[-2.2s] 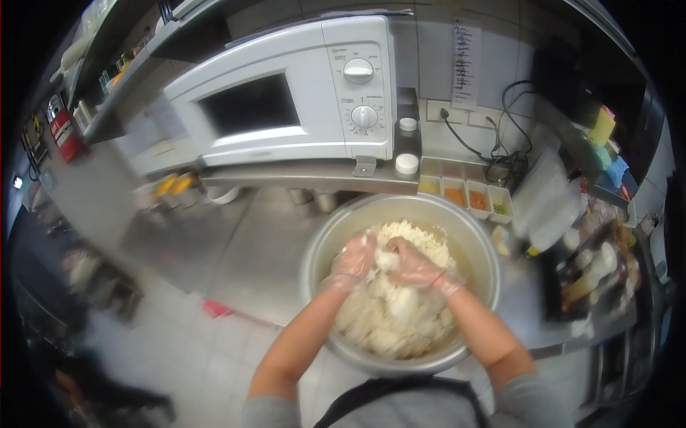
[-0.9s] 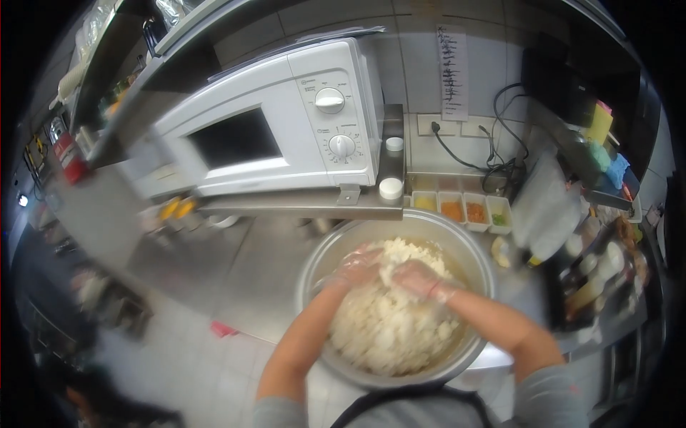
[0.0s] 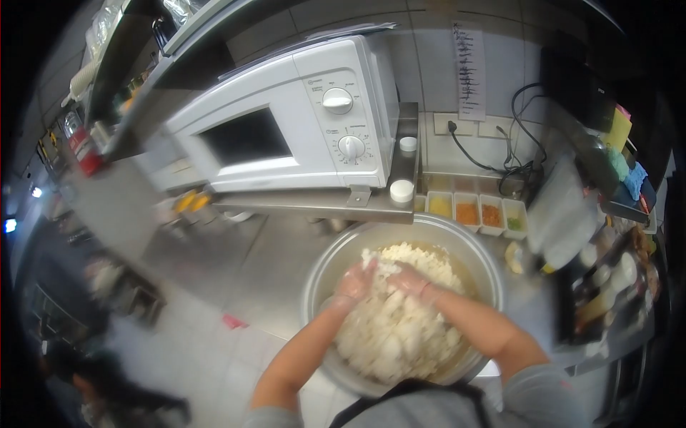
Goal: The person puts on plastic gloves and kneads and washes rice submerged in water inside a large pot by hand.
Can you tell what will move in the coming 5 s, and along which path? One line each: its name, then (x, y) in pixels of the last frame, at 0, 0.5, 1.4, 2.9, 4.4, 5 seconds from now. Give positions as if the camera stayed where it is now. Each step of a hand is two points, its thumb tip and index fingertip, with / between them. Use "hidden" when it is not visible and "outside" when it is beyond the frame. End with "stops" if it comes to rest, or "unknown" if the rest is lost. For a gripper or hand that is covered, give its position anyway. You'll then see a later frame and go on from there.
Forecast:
left hand: (378, 264)/(363, 263) (393, 275)/(385, 261) (403, 321)/(396, 283) (374, 280)/(374, 263) (367, 253)/(372, 262) (370, 286)/(355, 259)
right hand: (388, 279)/(381, 265) (391, 276)/(390, 269) (381, 296)/(402, 271) (379, 322)/(362, 294) (378, 276)/(371, 286) (393, 294)/(397, 257)

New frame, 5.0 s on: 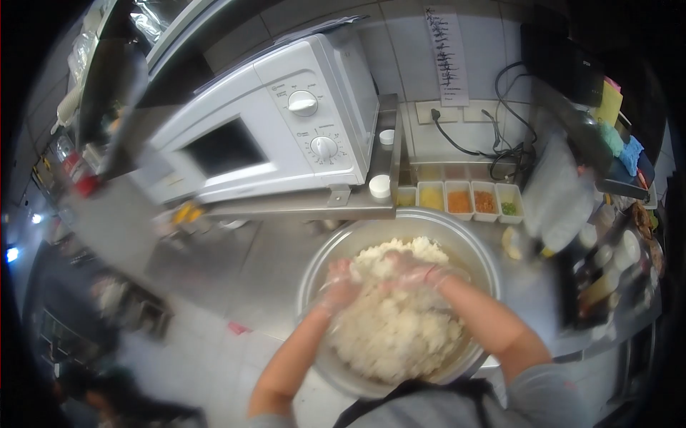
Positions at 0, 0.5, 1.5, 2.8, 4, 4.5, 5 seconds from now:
left hand: (363, 283)/(346, 258) (383, 331)/(378, 280) (379, 302)/(363, 264) (365, 287)/(363, 271) (377, 314)/(376, 284) (371, 292)/(367, 279) (382, 331)/(375, 302)
right hand: (386, 290)/(388, 253) (394, 323)/(385, 280) (394, 264)/(403, 244) (378, 293)/(383, 263) (377, 304)/(375, 298) (377, 278)/(367, 283) (391, 268)/(381, 241)

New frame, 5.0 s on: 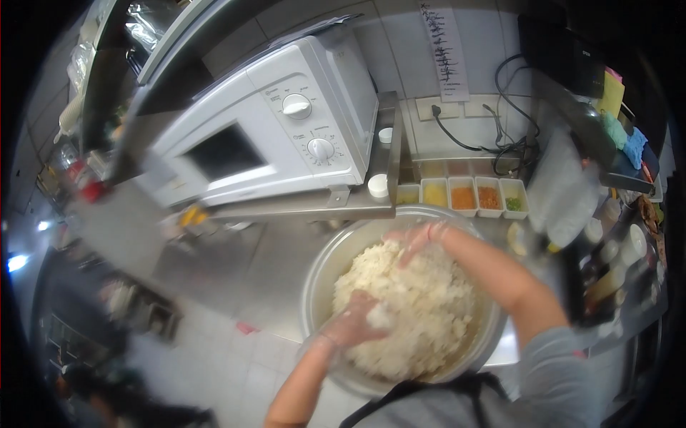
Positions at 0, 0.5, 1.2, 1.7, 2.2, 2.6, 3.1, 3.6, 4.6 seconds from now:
left hand: (384, 330)/(378, 301) (371, 270)/(360, 259) (402, 297)/(386, 285) (379, 277)/(373, 263) (381, 261)/(365, 240) (403, 275)/(380, 249) (397, 277)/(384, 246) (375, 255)/(375, 240) (389, 307)/(355, 295)
right hand: (393, 267)/(384, 239) (407, 316)/(397, 288) (397, 318)/(394, 294) (394, 268)/(387, 258) (408, 252)/(422, 235) (395, 255)/(410, 242) (382, 252)/(381, 255) (385, 247)/(378, 235) (385, 290)/(380, 283)

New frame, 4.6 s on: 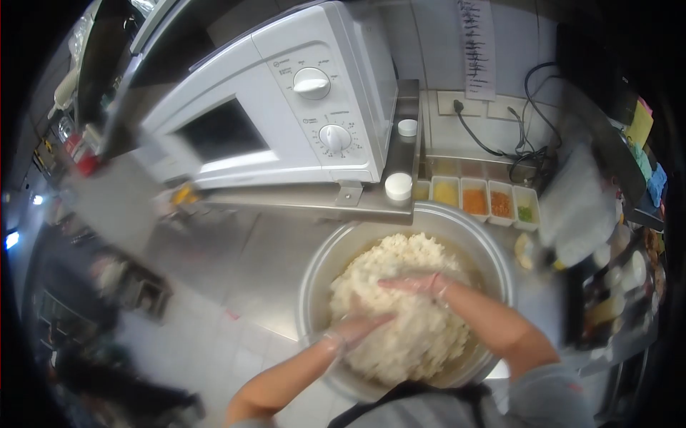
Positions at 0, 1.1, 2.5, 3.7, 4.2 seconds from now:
left hand: (391, 315)/(353, 297) (391, 282)/(384, 262) (362, 249)/(366, 239) (374, 249)/(386, 258) (371, 249)/(378, 247)
right hand: (386, 295)/(381, 285) (422, 324)/(395, 302) (428, 342)/(416, 334) (395, 275)/(383, 276) (371, 304)/(380, 271)

